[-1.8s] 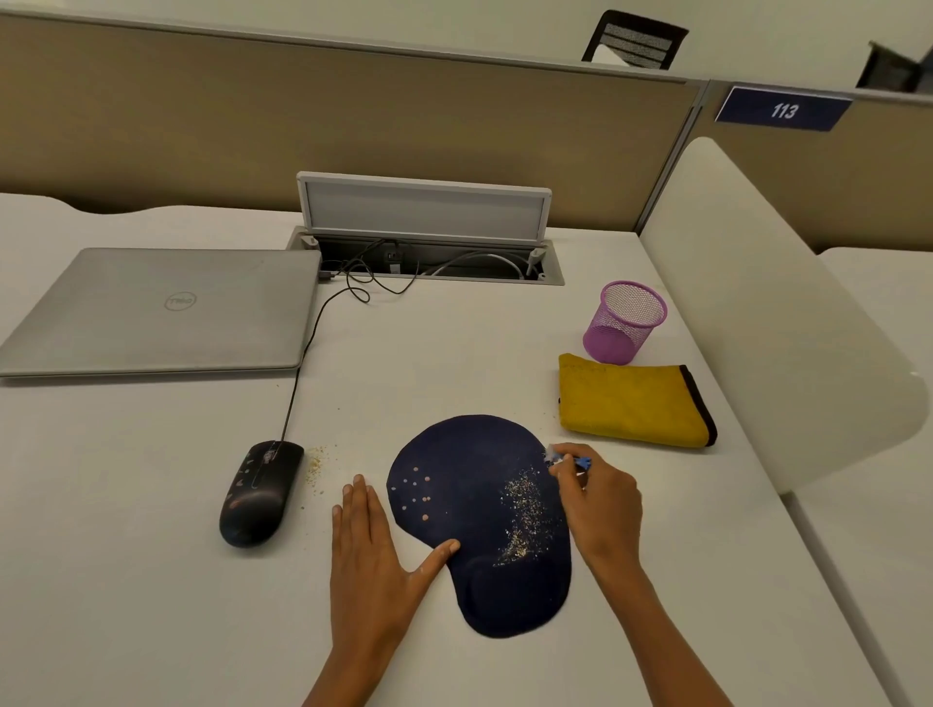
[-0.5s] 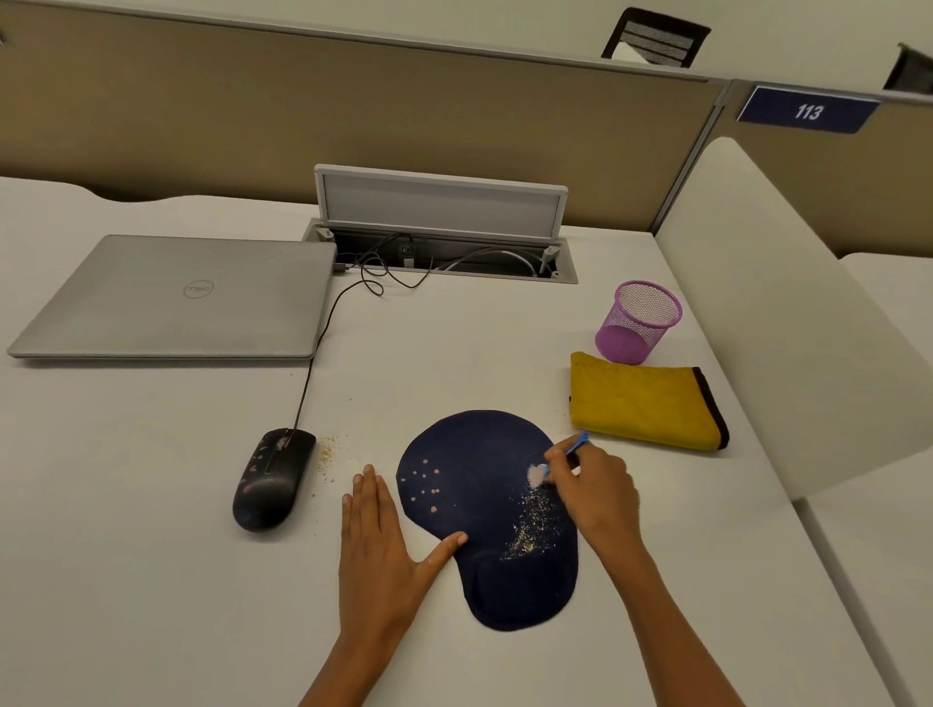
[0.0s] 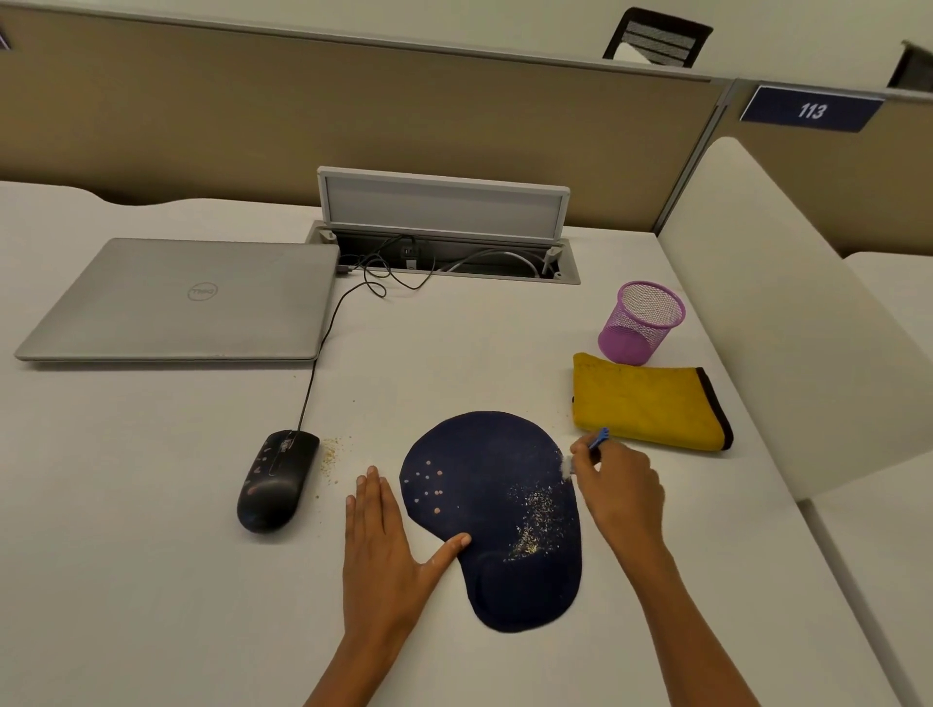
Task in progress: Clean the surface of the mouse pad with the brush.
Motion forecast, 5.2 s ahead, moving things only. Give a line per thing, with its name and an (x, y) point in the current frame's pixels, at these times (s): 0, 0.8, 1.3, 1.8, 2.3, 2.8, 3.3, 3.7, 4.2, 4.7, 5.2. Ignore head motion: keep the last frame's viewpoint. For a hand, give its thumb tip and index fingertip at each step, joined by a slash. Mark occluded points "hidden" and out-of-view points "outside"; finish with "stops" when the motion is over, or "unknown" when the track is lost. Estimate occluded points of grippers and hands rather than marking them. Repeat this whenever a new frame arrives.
small blue brush with white bristles: (585, 450) (552, 467) (569, 454) (564, 450) (543, 458) (521, 473) (532, 477) (524, 475) (533, 470) (548, 457) (561, 440)
right hand: (583, 441)/(587, 462) (550, 455)/(548, 471) (562, 445)/(565, 460) (560, 441)/(560, 455) (529, 455)/(523, 459) (513, 457)/(517, 480) (530, 459)/(527, 473) (524, 465)/(514, 466) (535, 460)/(520, 460) (553, 448)/(550, 442) (559, 434)/(553, 428)

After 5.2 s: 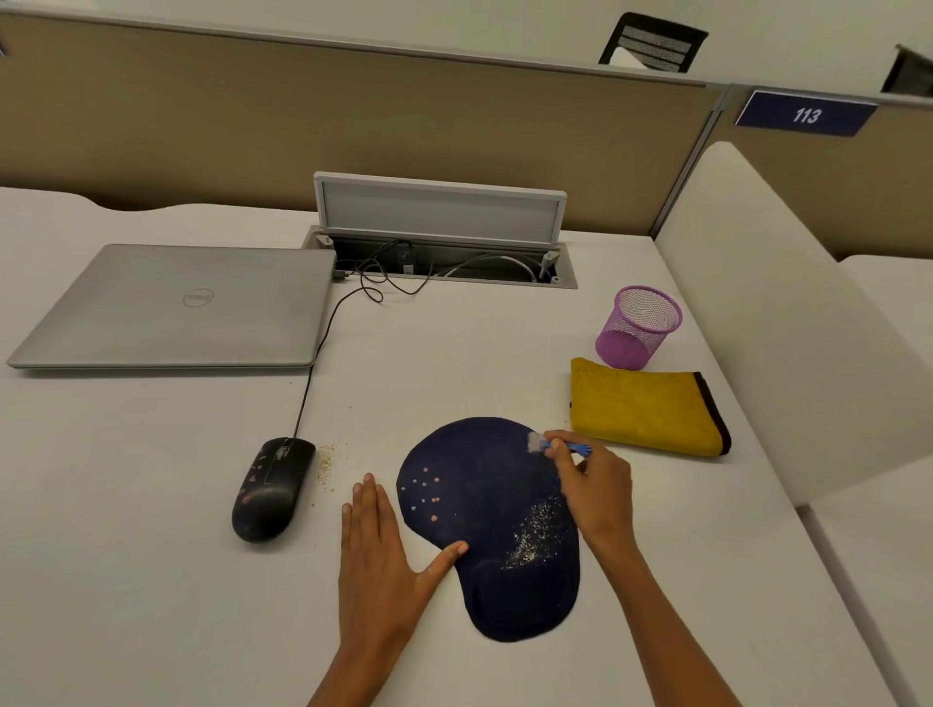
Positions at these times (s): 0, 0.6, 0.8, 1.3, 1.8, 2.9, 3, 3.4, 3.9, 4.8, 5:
small blue brush with white bristles: (558, 446) (563, 447) (528, 453) (544, 421) (577, 446) (604, 467) (600, 449) (602, 461) (586, 468) (564, 489) (535, 510)
right hand: (557, 441)/(551, 435) (563, 441)/(558, 435) (530, 443)/(519, 440) (529, 411)/(519, 417) (575, 435)/(571, 441) (599, 450)/(600, 469) (591, 436)/(587, 449) (595, 449)/(592, 465) (575, 459)/(571, 460) (557, 477)/(553, 480) (529, 498)/(520, 504)

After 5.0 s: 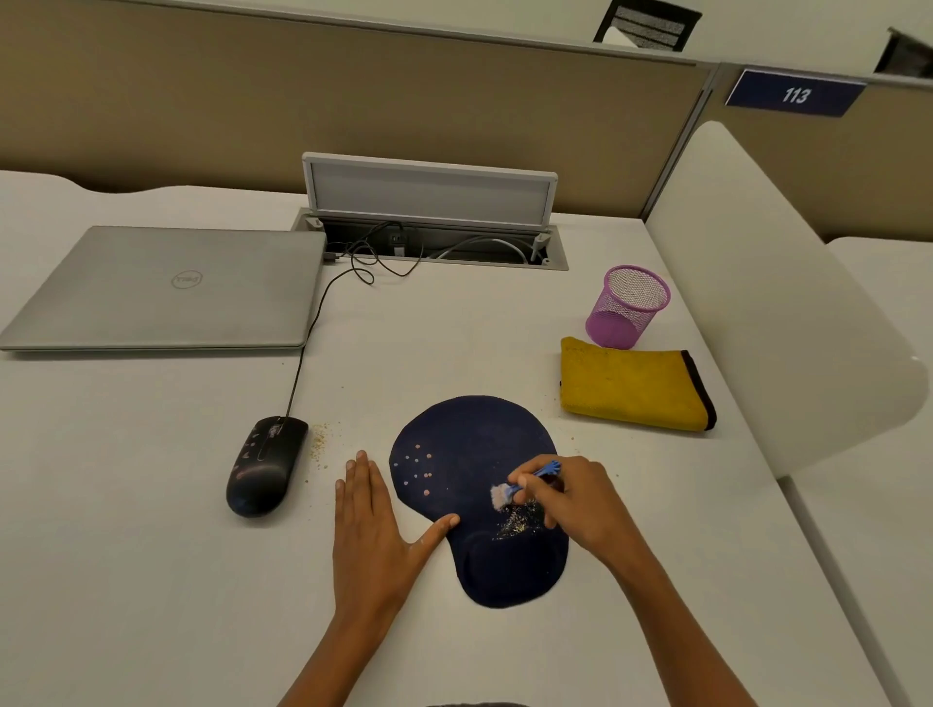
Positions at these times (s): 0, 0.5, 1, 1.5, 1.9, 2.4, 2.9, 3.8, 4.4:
right hand: (519, 471)/(510, 477) (533, 466)/(528, 470) (538, 469)/(533, 471) (539, 470)/(533, 471) (519, 476)/(509, 477) (503, 470)/(503, 482) (511, 462)/(507, 469) (520, 464)/(517, 465) (514, 466)/(508, 470)

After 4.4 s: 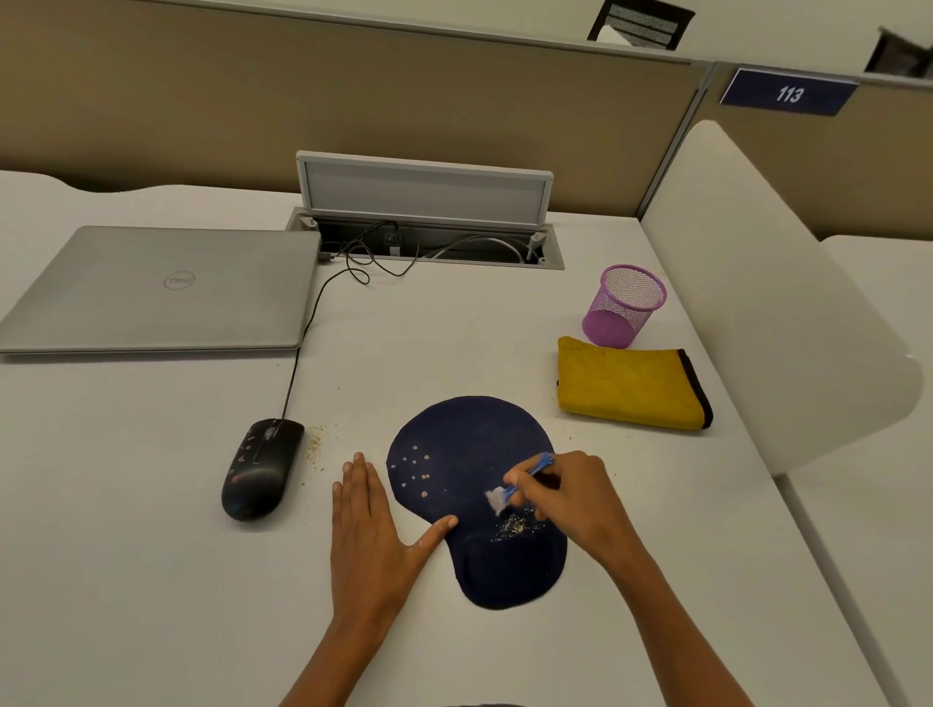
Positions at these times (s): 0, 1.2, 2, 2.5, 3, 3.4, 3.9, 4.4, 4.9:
small blue brush with white bristles: (518, 481) (512, 475) (547, 441) (515, 452) (530, 426) (534, 421) (563, 415) (527, 415) (516, 422)
right hand: (513, 467)/(506, 471) (506, 462)/(503, 465) (547, 430)/(544, 433) (515, 436)/(511, 442) (525, 418)/(525, 423) (530, 413)/(528, 417) (552, 406)/(551, 412) (523, 404)/(529, 416) (519, 409)/(517, 416)

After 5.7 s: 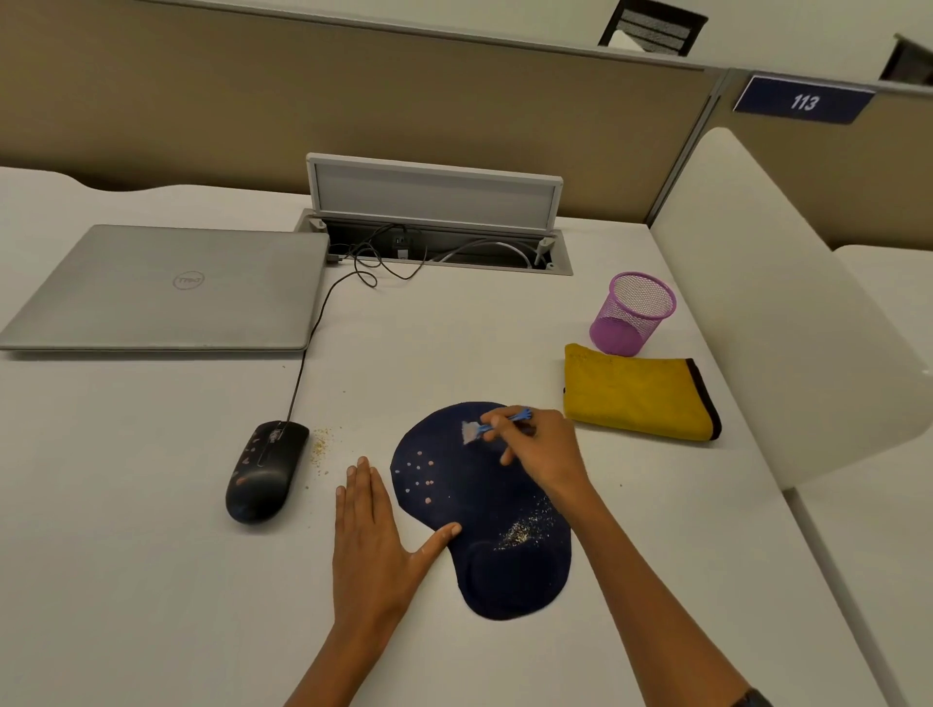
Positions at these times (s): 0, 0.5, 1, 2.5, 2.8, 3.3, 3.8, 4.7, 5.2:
small blue brush with white bristles: (496, 424) (522, 407) (579, 428) (593, 468) (580, 478) (571, 481) (566, 484) (553, 497) (542, 497)
right hand: (501, 412)/(492, 414) (524, 395)/(517, 405) (572, 411)/(569, 425) (590, 451)/(591, 454) (583, 463)/(581, 472) (570, 468)/(565, 472) (571, 470)/(569, 472) (552, 492)/(540, 487) (539, 489)/(527, 490)

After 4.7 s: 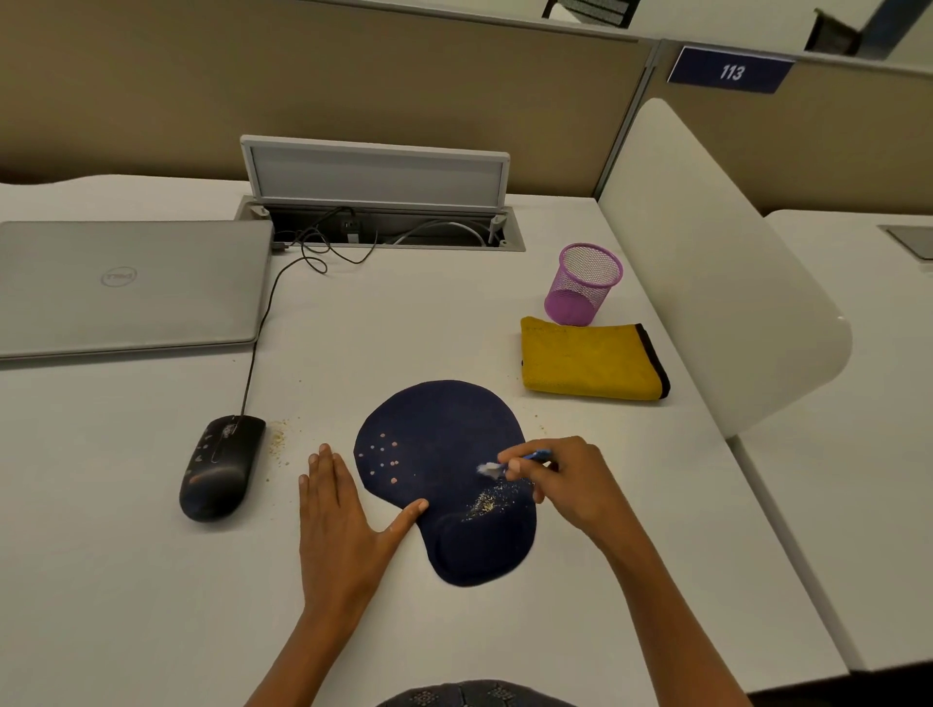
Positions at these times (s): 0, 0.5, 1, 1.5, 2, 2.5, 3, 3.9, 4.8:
small blue brush with white bristles: (515, 464) (504, 464) (542, 454) (553, 458) (519, 472) (492, 483) (484, 479) (488, 484) (456, 490)
right hand: (513, 459)/(501, 456) (500, 457)/(489, 459) (541, 441)/(530, 450) (549, 445)/(543, 451) (517, 459)/(507, 465) (489, 472)/(479, 478) (478, 470)/(466, 477) (483, 471)/(475, 481) (447, 482)/(440, 493)

